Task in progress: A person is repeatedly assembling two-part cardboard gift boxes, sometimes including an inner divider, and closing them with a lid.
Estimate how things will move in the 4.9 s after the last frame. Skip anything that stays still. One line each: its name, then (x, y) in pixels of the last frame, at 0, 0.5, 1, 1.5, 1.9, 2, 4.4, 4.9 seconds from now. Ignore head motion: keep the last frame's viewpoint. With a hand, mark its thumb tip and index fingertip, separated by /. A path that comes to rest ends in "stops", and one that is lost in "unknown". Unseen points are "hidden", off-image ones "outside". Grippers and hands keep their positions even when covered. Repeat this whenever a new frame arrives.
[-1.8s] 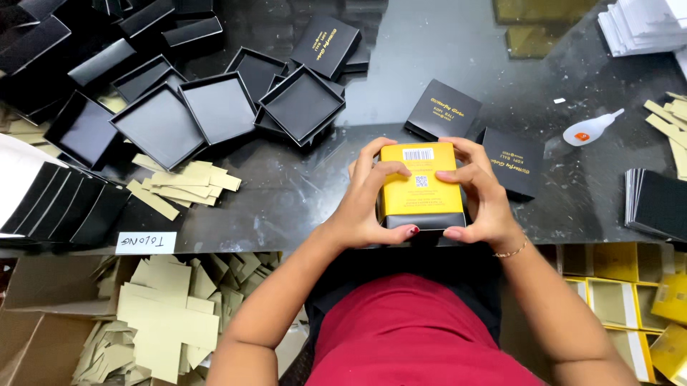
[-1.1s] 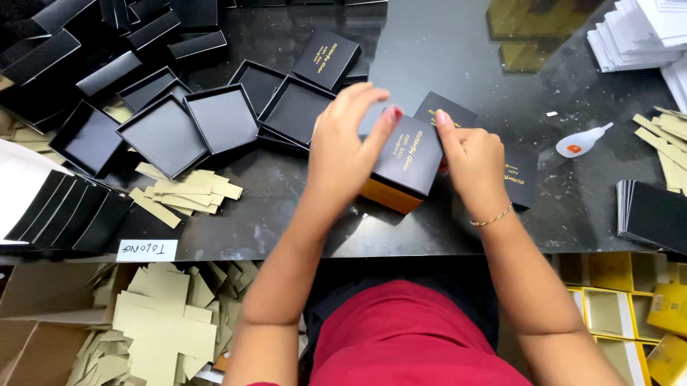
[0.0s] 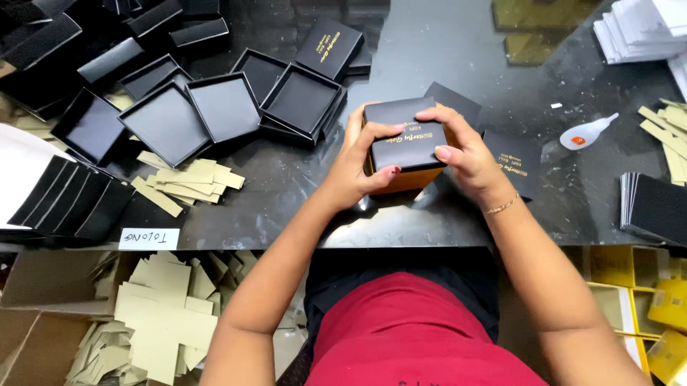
yellow gift box with black lid: (404, 147) (408, 158) (404, 176) (394, 198) (383, 186) (382, 180) hidden hidden
left hand: (404, 172)/(401, 126) (381, 116)/(394, 104) (362, 136)/(383, 116) (377, 172)/(388, 157) (356, 147)/(370, 129) (347, 151)/(350, 120) (404, 143)/(405, 93) (407, 145)/(411, 97)
right hand: (436, 153)/(421, 117) (442, 150)/(429, 95) (388, 192)/(420, 134) (409, 224)/(423, 165) (407, 218)/(425, 171) (412, 196)/(429, 165) unknown

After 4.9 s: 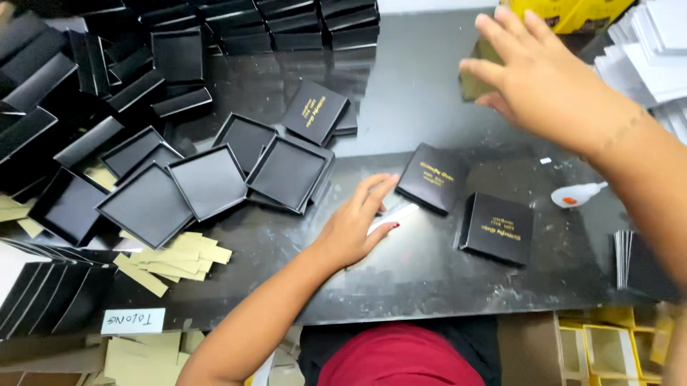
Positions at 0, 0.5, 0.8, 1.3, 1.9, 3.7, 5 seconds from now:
open yellow box base: hidden hidden (614, 354) (658, 358) (435, 260) (442, 260) (453, 358)
left hand: (393, 225)/(394, 180) (390, 224)/(395, 186) (392, 224)/(395, 185) (392, 223)/(391, 182) (424, 308)/(392, 207) (395, 287)/(401, 275) (374, 379)/(375, 320)
right hand: (489, 96)/(473, 58) outside (581, 354)/(587, 352) (647, 353)/(663, 375) (424, 308)/(443, 298) unknown

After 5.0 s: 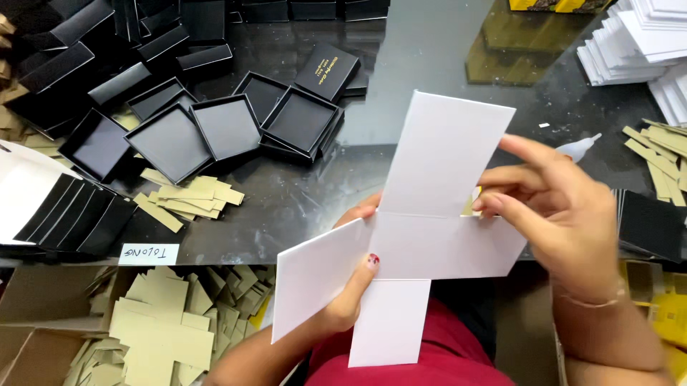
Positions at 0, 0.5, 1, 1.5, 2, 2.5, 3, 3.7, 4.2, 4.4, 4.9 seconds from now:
white folding cardboard insert: (413, 241) (392, 206) (405, 195) (397, 186) (442, 168) (451, 165) (479, 157) (490, 131) (470, 86) (472, 87) (486, 162)
left hand: (378, 258)/(381, 211) (362, 196)/(359, 157) (362, 179)/(337, 129) (367, 172)/(394, 164) (431, 220)/(365, 136) (440, 253)/(372, 132) (437, 176)/(414, 83) (456, 138)/(435, 56) (448, 66)/(445, 87) (452, 65)/(449, 86) (454, 185)/(436, 86)
right hand: (489, 201)/(512, 138) (459, 161)/(458, 145) (476, 216)/(505, 108) (414, 246)/(441, 121) (461, 186)/(458, 130) (491, 160)/(474, 124) (479, 170)/(527, 102) (508, 135)/(522, 82) (502, 46)/(476, 60) (506, 48)/(478, 55) (493, 177)/(553, 95)

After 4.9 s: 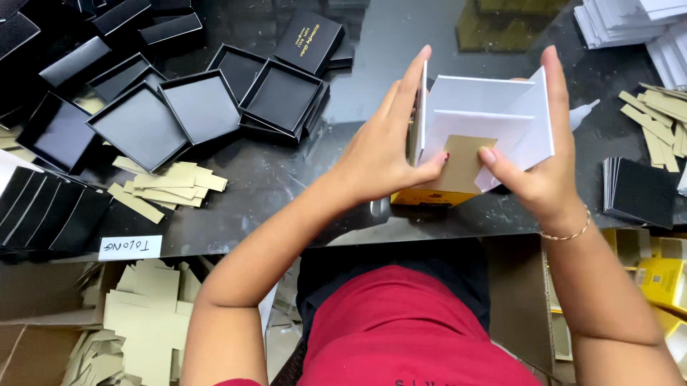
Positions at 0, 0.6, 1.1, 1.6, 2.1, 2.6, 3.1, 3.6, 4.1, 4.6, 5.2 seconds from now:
open yellow box base: (433, 191) (433, 191) (433, 191) (433, 201) (427, 201) (420, 200) (406, 193) (412, 194) (425, 196) (426, 197) (419, 189)
white folding cardboard insert: (480, 131) (471, 140) (466, 139) (460, 142) (456, 145) (452, 142) (444, 140) (451, 151) (456, 148) (455, 149) (442, 151)
left hand: (445, 157)/(424, 48) (433, 172)/(418, 63) (426, 172)/(426, 66) (425, 169)/(407, 117) (443, 205)/(396, 133) (453, 207)/(380, 157) (423, 208)/(378, 132) (425, 217)/(387, 117) (421, 201)/(398, 110) (424, 213)/(395, 119) (437, 217)/(397, 137)
right hand: (487, 147)/(552, 53) (473, 160)/(544, 70) (463, 165)/(544, 81) (465, 204)/(519, 91) (456, 203)/(510, 109) (441, 200)/(515, 122) (453, 216)/(506, 126) (470, 188)/(508, 87) (469, 194)/(487, 93) (467, 197)/(485, 95) (453, 143)/(424, 114)

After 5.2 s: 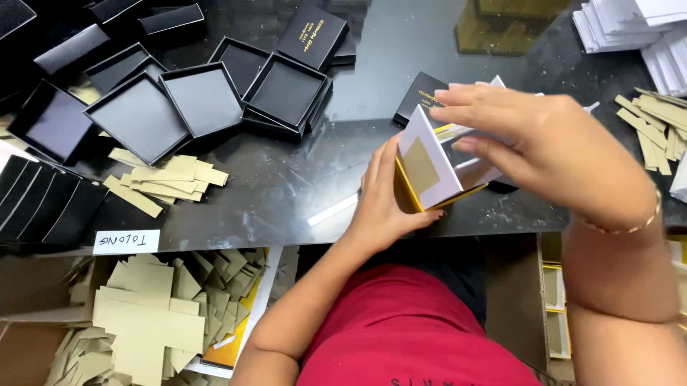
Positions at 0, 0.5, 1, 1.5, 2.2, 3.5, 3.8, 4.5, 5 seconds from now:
open yellow box base: (424, 188) (422, 192) (423, 191) (423, 188) (425, 187) (401, 192) (399, 195) (402, 196) (397, 192)
white folding cardboard insert: (451, 150) (442, 157) (443, 158) (439, 162) (454, 152) (415, 168) (415, 172) (415, 178) (417, 178)
black lid with gold lettering: (501, 186) (501, 186) (501, 186) (501, 186) (501, 186) (454, 146) (464, 149) (462, 162) (466, 162)
left hand: (440, 216)/(402, 136) (443, 217)/(397, 135) (446, 216)/(394, 134) (446, 214)/(391, 134) (440, 213)/(396, 132) (430, 220)/(385, 139) (429, 223)/(389, 141) (429, 226)/(395, 142) (427, 224)/(398, 145)
right hand: (462, 142)/(433, 113) (431, 112)/(417, 100) (426, 120)/(410, 104) (423, 131)/(406, 112) (462, 136)/(463, 122) (447, 205)/(403, 120) (453, 206)/(406, 131) (444, 219)/(406, 168) (454, 222)/(417, 183)

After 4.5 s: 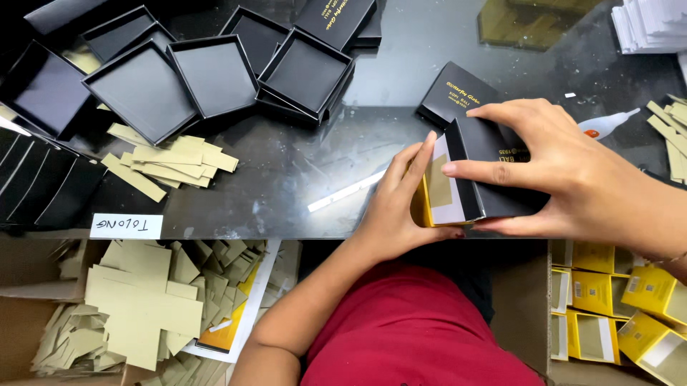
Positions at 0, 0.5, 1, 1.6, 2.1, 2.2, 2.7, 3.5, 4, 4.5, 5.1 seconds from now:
open yellow box base: (432, 198) (428, 194) (443, 193) (444, 199) (444, 205) (443, 204) (440, 199) (454, 194) (460, 188) (454, 191) (436, 187)
white folding cardboard insert: (448, 180) (452, 181) (499, 167) (477, 179) (477, 182) (476, 181) (467, 179) (497, 172) (490, 163) (494, 165) (448, 180)
black lid with gold lettering: (500, 166) (505, 167) (661, 77) hidden hidden hidden hidden hidden hidden (573, 110) (500, 167)
left hand: (459, 231)/(429, 139) (458, 230)/(433, 143) (470, 226)/(436, 143) (487, 237)/(436, 143) (488, 236)/(441, 146) (487, 233)/(441, 144) (480, 230)/(434, 149) (477, 234)/(437, 147) (468, 236)/(426, 137) (459, 224)/(439, 140) (459, 230)/(436, 137)
right hand: (480, 228)/(447, 171) (493, 232)/(458, 188) (600, 151)/(613, 60) (495, 164)/(474, 113) (485, 141)/(438, 115) (497, 142)/(438, 113) (487, 152)/(431, 117) (511, 154)/(502, 142) (544, 152)/(543, 120) (563, 158)/(558, 64) (517, 224)/(459, 144)

